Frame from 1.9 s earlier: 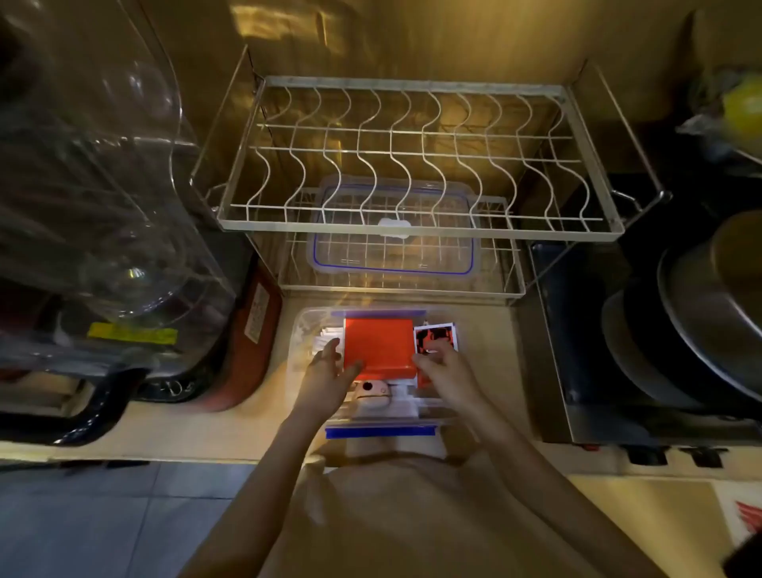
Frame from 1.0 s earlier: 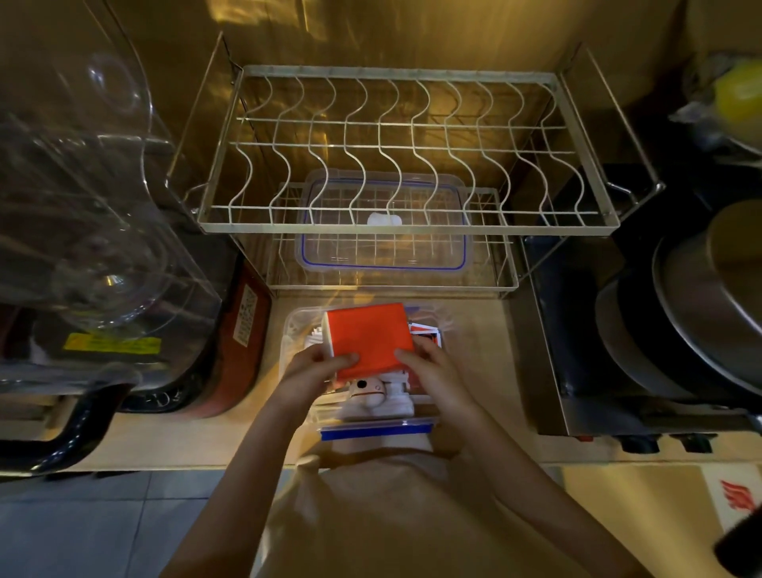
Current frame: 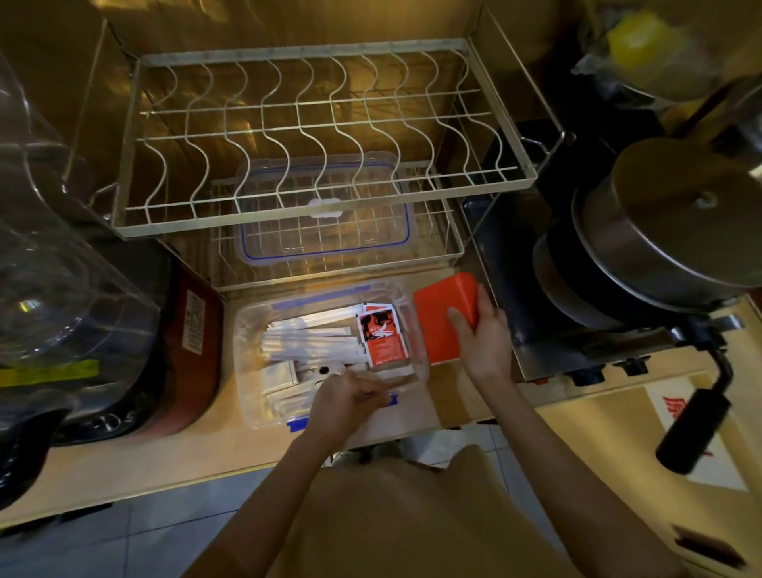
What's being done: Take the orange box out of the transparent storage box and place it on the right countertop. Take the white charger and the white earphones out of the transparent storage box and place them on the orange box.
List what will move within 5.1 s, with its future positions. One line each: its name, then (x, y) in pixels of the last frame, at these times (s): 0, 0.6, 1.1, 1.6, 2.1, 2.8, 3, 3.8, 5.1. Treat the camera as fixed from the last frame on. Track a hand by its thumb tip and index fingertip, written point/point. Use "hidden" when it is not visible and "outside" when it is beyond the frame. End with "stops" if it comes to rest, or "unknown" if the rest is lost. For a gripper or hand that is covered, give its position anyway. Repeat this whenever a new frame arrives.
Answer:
flat orange box: (445, 316) (435, 322) stops
white charger: (277, 377) (277, 377) (277, 377) (277, 377) (268, 377) (408, 285) (442, 301) stops
white rounded earphone case: (330, 373) (330, 373) (330, 373) (330, 373) (330, 373) (330, 373) (330, 373) (330, 373) (438, 323)
left hand: (385, 392)/(392, 381) (377, 401)/(379, 388) (377, 395)/(373, 380) (312, 411)/(304, 401) (306, 411)/(305, 422) (364, 396)/(351, 395) (363, 396)/(351, 399) (350, 390)/(344, 396) (345, 376)/(342, 382)
right hand: (453, 305)/(483, 281) (449, 310)/(457, 305) (410, 289)/(409, 276) (291, 369)/(283, 349) (278, 376)/(271, 355) (404, 301)/(415, 284) (433, 312)/(446, 305) (348, 346)/(340, 325) (431, 332)/(450, 308)

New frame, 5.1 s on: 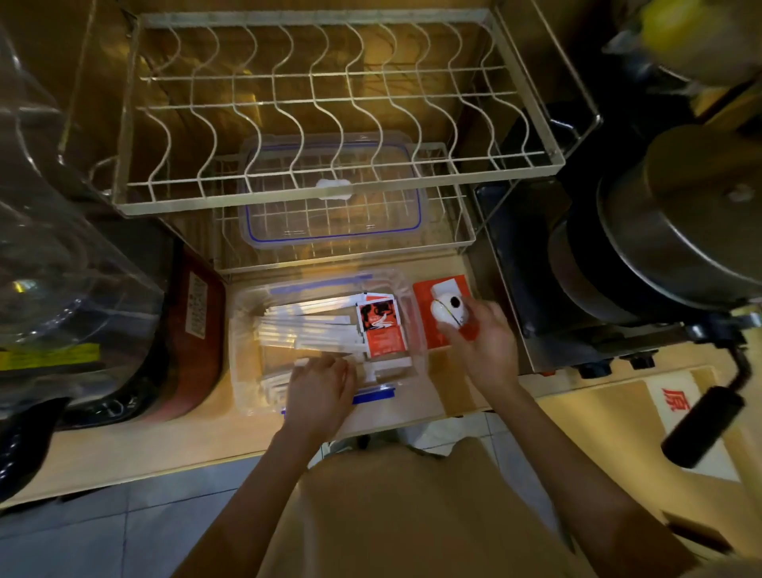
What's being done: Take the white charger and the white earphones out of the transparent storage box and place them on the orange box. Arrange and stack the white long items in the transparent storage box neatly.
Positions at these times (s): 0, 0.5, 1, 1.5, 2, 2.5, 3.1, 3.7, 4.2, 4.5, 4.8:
white rounded earphone case: (449, 312) (442, 330) stops
bunch of long white wrapped sticks: (310, 330) (310, 330) (310, 330) (309, 338) (307, 347) (318, 364) (317, 374) (332, 364) (328, 365) (334, 366) (325, 368)
left hand: (353, 364)/(349, 370) (361, 368)/(356, 365) (354, 364)/(358, 366) (313, 356)/(304, 341) (311, 361)/(309, 361) (304, 362)/(303, 346) (294, 371)/(313, 363) (306, 370)/(308, 362) (316, 373)/(320, 343) (317, 376)/(323, 351) (324, 377)/(327, 348)
right hand: (442, 322)/(461, 297) (440, 343)/(452, 311) (441, 324)/(449, 302) (327, 342)/(323, 295) (317, 348)/(312, 312) (315, 350)/(299, 334) (326, 374)/(317, 358) (375, 366)/(374, 368) (356, 375)/(347, 359) (382, 358)/(375, 361) (365, 366)/(355, 361)

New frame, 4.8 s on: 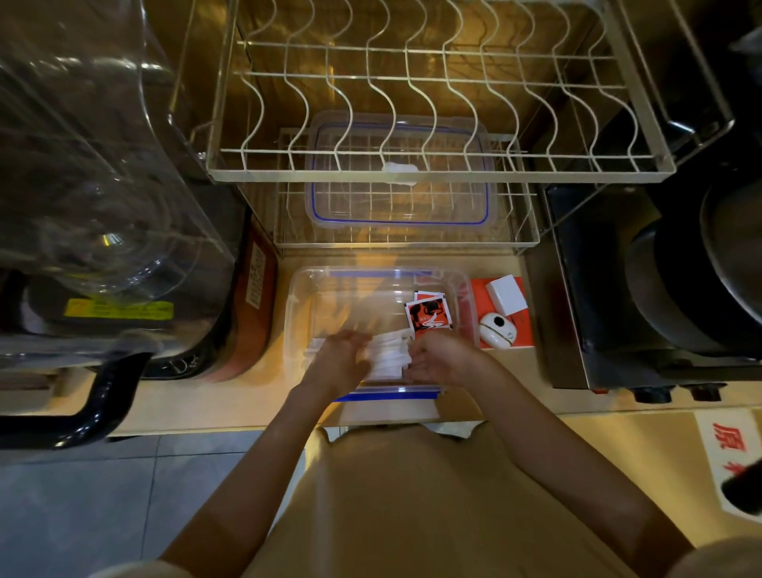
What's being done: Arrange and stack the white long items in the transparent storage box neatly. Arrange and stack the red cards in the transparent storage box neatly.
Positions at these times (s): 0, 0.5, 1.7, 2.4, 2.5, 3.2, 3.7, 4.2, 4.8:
stack of red picture cards: (430, 317) (430, 317) (429, 325) (434, 322) (434, 321) (419, 311) (411, 305) (409, 310) (384, 306)
left hand: (368, 362)/(372, 333) (372, 351)/(374, 330) (353, 351)/(366, 346) (431, 323)/(426, 294) (433, 325)/(425, 297) (406, 310)/(400, 299) (398, 319)/(396, 304) (389, 307)/(405, 313) (376, 315)/(377, 307)
right hand: (410, 357)/(399, 351) (421, 338)/(400, 333) (429, 341)/(423, 345) (422, 352)/(426, 345) (422, 351)/(426, 352) (423, 341)/(446, 309) (434, 301)/(428, 293) (408, 329)/(399, 316) (419, 312)/(432, 308)

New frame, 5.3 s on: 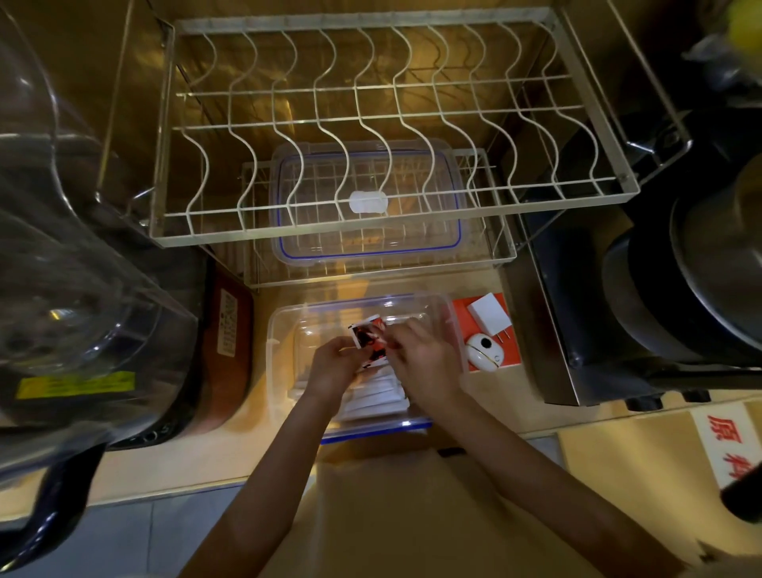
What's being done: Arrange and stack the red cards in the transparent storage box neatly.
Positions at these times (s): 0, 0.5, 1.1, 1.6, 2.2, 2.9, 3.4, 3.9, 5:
stack of red picture cards: (370, 337) (376, 339) (377, 332) (370, 338) (370, 331) (416, 354) (425, 374) (427, 374) (438, 370)
left hand: (372, 352)/(368, 344) (377, 358)/(383, 341) (368, 334)/(366, 320) (361, 345)/(360, 326) (358, 338)/(365, 331) (401, 353)/(403, 332) (416, 363)/(408, 349) (422, 362)/(417, 345) (438, 379)/(435, 338)
right hand: (387, 344)/(387, 333) (383, 356)/(392, 340) (381, 335)/(378, 322) (382, 339)/(373, 327) (386, 332)/(374, 327) (453, 326)/(444, 338) (461, 372)/(464, 369) stops

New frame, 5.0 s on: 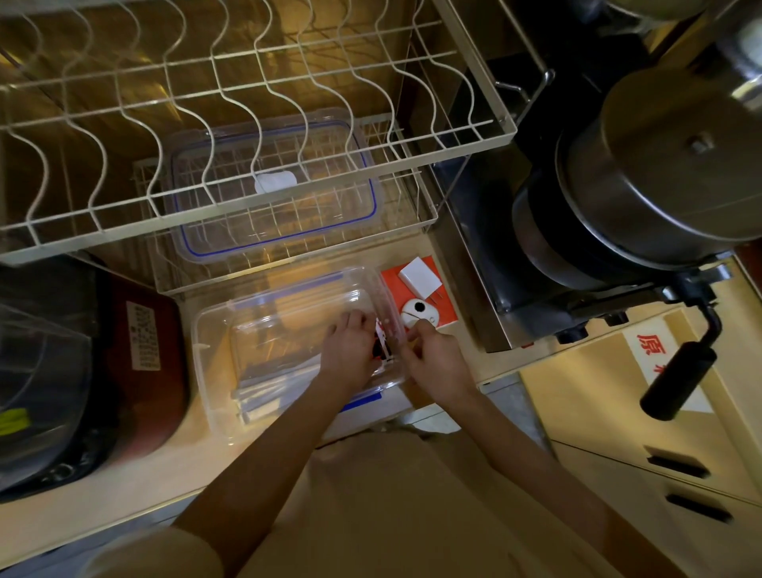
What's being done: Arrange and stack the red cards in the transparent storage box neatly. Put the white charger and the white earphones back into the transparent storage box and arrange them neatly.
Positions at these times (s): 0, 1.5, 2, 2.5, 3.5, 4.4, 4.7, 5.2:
bunch of long white wrapped sticks: (288, 384) (288, 384) (305, 388) (304, 386) (289, 394) (283, 396) (287, 396) (309, 387)
stack of red picture cards: (381, 342) (373, 358) (360, 361) stops
left hand: (382, 350)/(374, 311) (363, 339)/(369, 334) (322, 344)/(328, 332) (302, 403)/(299, 357) (274, 410)/(283, 362) (267, 393)/(269, 375) (280, 391)/(280, 363) (309, 373)/(303, 352)
right hand: (398, 338)/(404, 339) (397, 338)/(403, 340) (359, 347)/(342, 338) (359, 355)/(342, 339) (332, 390)/(313, 354) (321, 380)/(320, 384) (320, 368)/(323, 377) (345, 338)/(333, 339)

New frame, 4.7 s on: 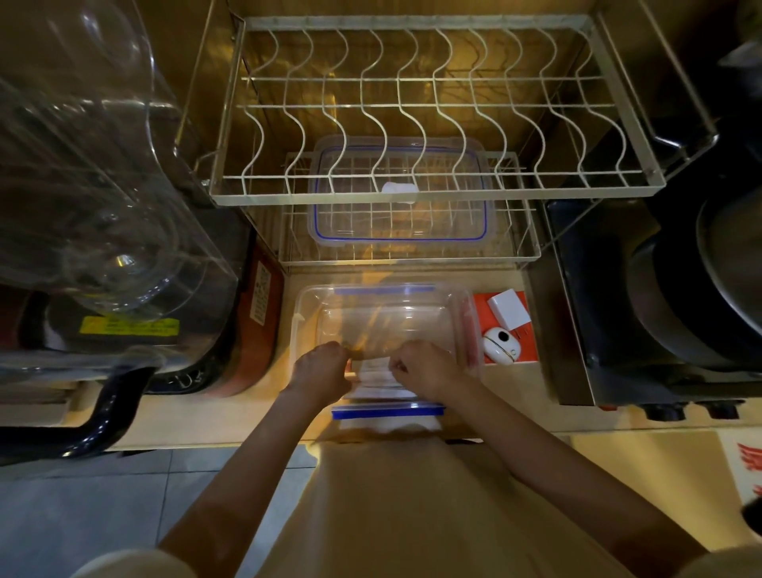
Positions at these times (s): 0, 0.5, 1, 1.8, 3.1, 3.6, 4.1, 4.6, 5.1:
white charger: (508, 310) (508, 310) (508, 310) (514, 307) (413, 320) (409, 315) (406, 310) stops
white rounded earphone case: (501, 346) (501, 346) (501, 346) (504, 347) (431, 315) stops
bunch of long white wrapped sticks: (370, 378) (390, 376) (383, 361) stops
left hand: (353, 377)/(358, 351) (384, 368)/(381, 347) (508, 326)/(508, 285) (521, 324)/(513, 287) (422, 339)/(414, 296) unknown
right hand: (395, 366)/(394, 376) (430, 343)/(417, 342) (517, 354)/(543, 322) (498, 359)/(516, 336) (430, 315)/(432, 310) unknown

